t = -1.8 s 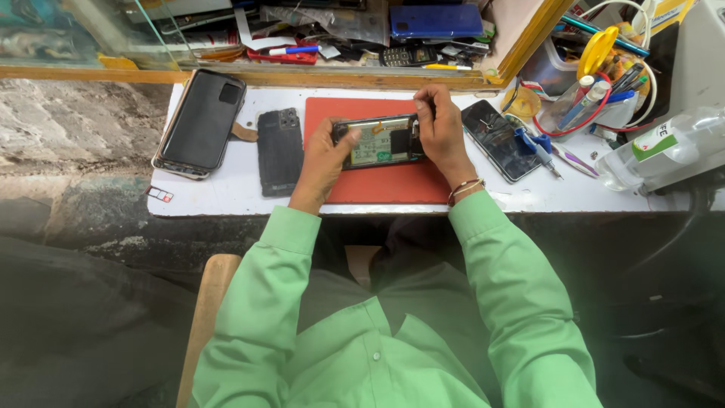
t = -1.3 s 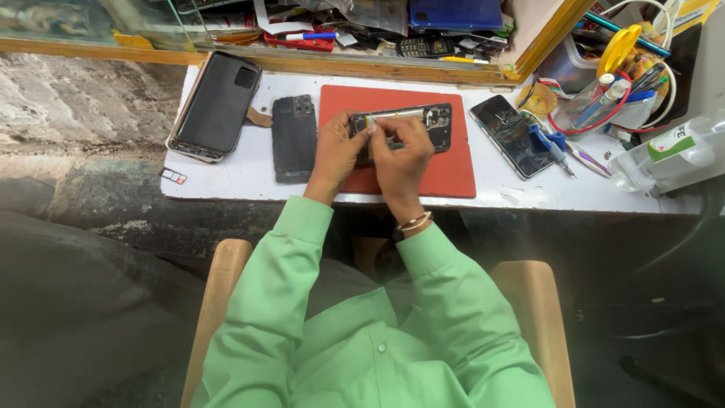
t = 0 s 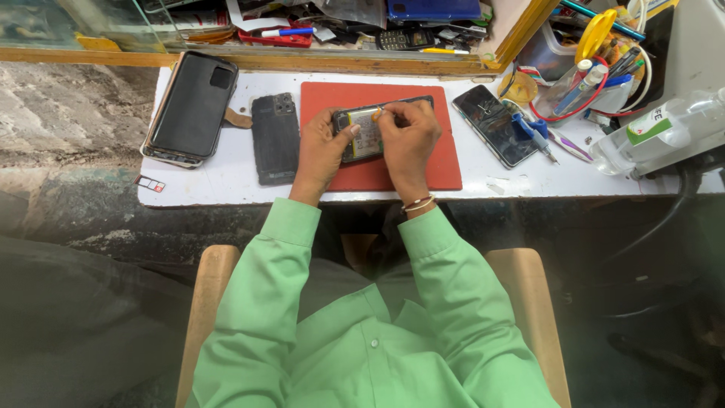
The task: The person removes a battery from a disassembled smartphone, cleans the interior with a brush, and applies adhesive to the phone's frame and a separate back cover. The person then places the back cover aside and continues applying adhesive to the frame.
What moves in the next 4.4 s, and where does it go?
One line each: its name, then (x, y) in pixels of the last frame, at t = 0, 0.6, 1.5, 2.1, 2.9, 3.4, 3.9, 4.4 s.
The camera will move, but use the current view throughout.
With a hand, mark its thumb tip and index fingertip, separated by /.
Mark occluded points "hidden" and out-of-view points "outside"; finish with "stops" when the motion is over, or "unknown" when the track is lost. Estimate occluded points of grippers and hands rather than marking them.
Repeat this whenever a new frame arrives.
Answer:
left hand: (358, 127)/(354, 114) (356, 127)/(352, 114) (356, 126)/(353, 113) (354, 127)/(352, 114) (346, 128)/(350, 113) (339, 126)/(351, 110) (340, 129)/(352, 105) (342, 131)/(352, 99)
right hand: (385, 111)/(386, 108) (437, 96)/(438, 93) (402, 111)/(404, 107) (433, 104)/(436, 103) (363, 122)/(367, 119) (341, 127)/(342, 123) (358, 139)/(347, 130) (357, 134)/(347, 129)

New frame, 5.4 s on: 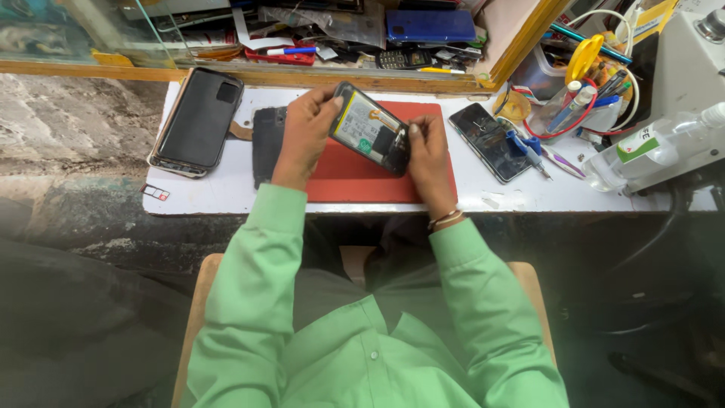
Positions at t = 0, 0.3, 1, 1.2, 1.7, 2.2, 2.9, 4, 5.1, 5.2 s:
left hand: (341, 101)/(348, 88) (304, 82)/(355, 65) (295, 95)/(346, 84) stops
right hand: (415, 124)/(414, 123) (416, 134)/(414, 132) (354, 99)/(350, 92) (352, 104)/(348, 96) (350, 105)/(348, 98) (352, 104)/(348, 97) (352, 104)/(349, 97) (335, 134)/(329, 128) (357, 95)/(352, 89) (347, 117)/(342, 108)

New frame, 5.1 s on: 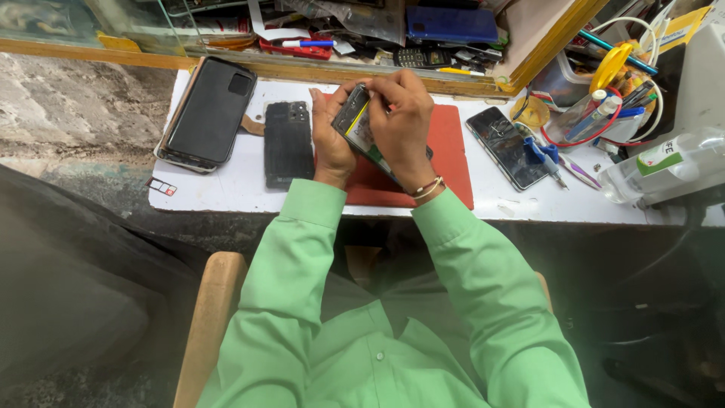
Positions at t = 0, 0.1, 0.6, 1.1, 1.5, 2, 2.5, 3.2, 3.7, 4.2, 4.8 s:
opened smartphone with exposed battery: (379, 131) (381, 130) (383, 134) (380, 136) (388, 140) (382, 146) (381, 148) stops
left hand: (306, 89)/(364, 79) (306, 91)/(365, 84) (306, 94)/(366, 87) (317, 90)/(367, 82) (344, 115)/(361, 88) (345, 104)/(346, 109) (336, 115)/(341, 109) (335, 117)/(331, 125) (330, 111)/(325, 111) (331, 115)/(333, 113) (339, 117)/(334, 123)
right hand: (373, 92)/(369, 85) (362, 114)/(358, 105) (347, 131)/(343, 124) (433, 100)/(433, 100) (429, 121)/(429, 119) (428, 128)/(428, 125) (425, 126)/(426, 126) stops

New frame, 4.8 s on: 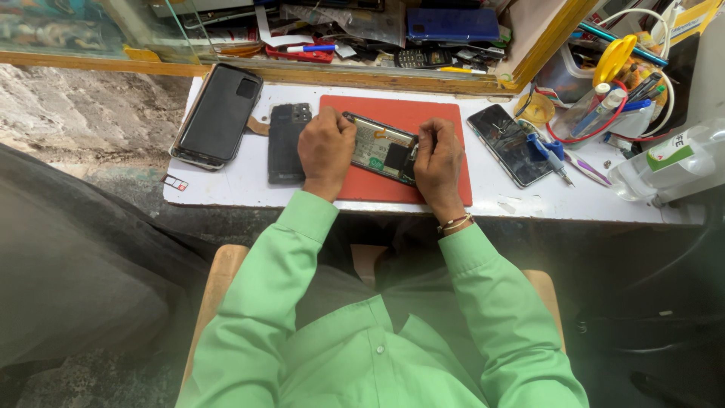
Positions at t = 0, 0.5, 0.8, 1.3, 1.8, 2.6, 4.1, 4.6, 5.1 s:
opened smartphone with exposed battery: (383, 151) (382, 149) (381, 152) (380, 151) (378, 150) (382, 146) (462, 285) (355, 173) (374, 153)
small metal blade: hidden hidden hidden hidden hidden hidden (554, 234) (456, 142) (464, 139)
left hand: (344, 118)/(340, 124) (343, 120)/(337, 124) (339, 127)/(332, 128) (336, 121)/(337, 124) (318, 120)/(323, 116) (322, 141)/(319, 133) (393, 317)/(411, 282) (342, 216)/(337, 198) (424, 202)/(403, 181)
right hand: (423, 128)/(426, 127) (422, 127)/(423, 126) (419, 128)/(422, 127) (420, 126)/(424, 124) (420, 126)/(424, 125) (426, 124)/(429, 121) (547, 236)/(579, 219) (461, 147)/(470, 143) (370, 183)/(393, 131)

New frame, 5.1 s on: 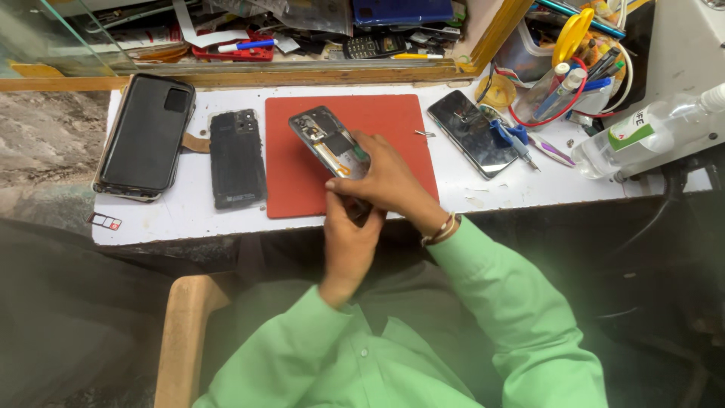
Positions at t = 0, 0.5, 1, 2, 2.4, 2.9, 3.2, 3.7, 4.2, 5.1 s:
opened smartphone with exposed battery: (333, 156) (341, 165) (347, 163) (352, 161) stops
purple and white toothbrush: (549, 148) (549, 148) (544, 145) (400, 177) (347, 156) (417, 135) (430, 154) (444, 202) (457, 218) (342, 222)
left hand: (390, 205)/(367, 184) (321, 200)/(301, 141) (314, 196)/(289, 135) (320, 195)/(286, 126) (321, 192)/(284, 121) (321, 192)/(287, 120) (319, 193)/(283, 120) (318, 193)/(284, 119) (316, 192)/(284, 120) (309, 192)/(287, 122)
right hand: (333, 188)/(351, 128) (376, 171)/(372, 126) (542, 148)/(543, 136) (422, 185)/(406, 168) (374, 154)/(359, 145) (455, 149)/(440, 130) (458, 157)/(440, 145) (464, 217)/(455, 200) (482, 233)/(469, 210) (374, 238)/(358, 212)

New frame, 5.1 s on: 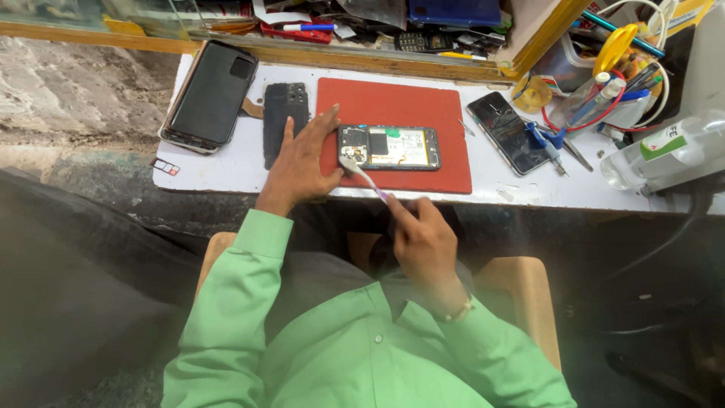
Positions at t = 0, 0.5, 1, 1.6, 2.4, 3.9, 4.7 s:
purple and white toothbrush: (381, 195) (385, 154) (433, 135) (458, 141) (466, 175) (456, 198) (472, 145)
left hand: (342, 174)/(333, 103) (351, 178)/(331, 104) (204, 87)/(209, 78) (368, 170)/(359, 119) (351, 168)/(340, 117) (342, 170)/(334, 103) (346, 171)/(333, 104)
right hand: (401, 221)/(390, 194) (407, 174)/(397, 156) (450, 164)/(447, 147) (443, 146)/(436, 131) (481, 201)/(472, 180) (478, 223)/(467, 202) (481, 169)/(477, 151)

